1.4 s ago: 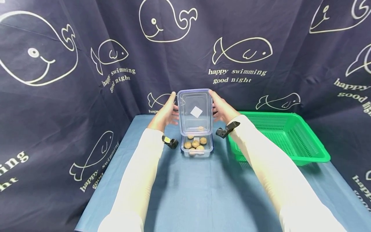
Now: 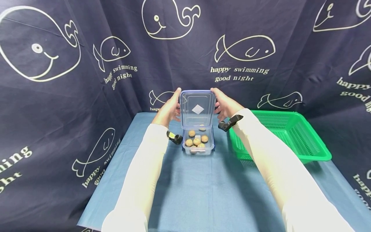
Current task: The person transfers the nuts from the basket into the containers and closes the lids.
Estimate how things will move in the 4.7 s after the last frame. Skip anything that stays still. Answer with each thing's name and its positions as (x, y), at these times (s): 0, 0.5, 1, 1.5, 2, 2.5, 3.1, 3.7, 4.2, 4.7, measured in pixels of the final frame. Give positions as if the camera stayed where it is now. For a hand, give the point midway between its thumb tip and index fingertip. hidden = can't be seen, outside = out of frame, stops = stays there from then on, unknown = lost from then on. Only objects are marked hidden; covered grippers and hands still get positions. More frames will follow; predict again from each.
clear plastic container lid: (197, 110) (196, 107) (198, 106) (196, 109) (196, 115) (196, 122) (198, 128) (197, 131) stops
left hand: (184, 98) (184, 98) (184, 101) (182, 105) (182, 114) (182, 124) (185, 134) (186, 138) stops
right hand: (217, 98) (215, 100) (215, 99) (217, 104) (215, 114) (214, 125) (213, 135) (213, 139) stops

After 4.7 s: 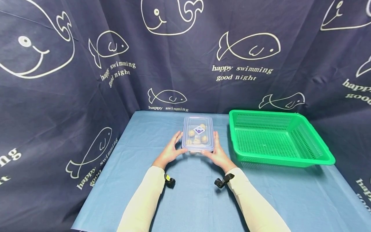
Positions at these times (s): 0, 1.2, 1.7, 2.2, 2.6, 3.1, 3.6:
left hand: (187, 141) (187, 128) (187, 130) (189, 130) (190, 129) (192, 128) (194, 129)
right hand: (213, 141) (219, 133) (221, 132) (218, 130) (218, 129) stops

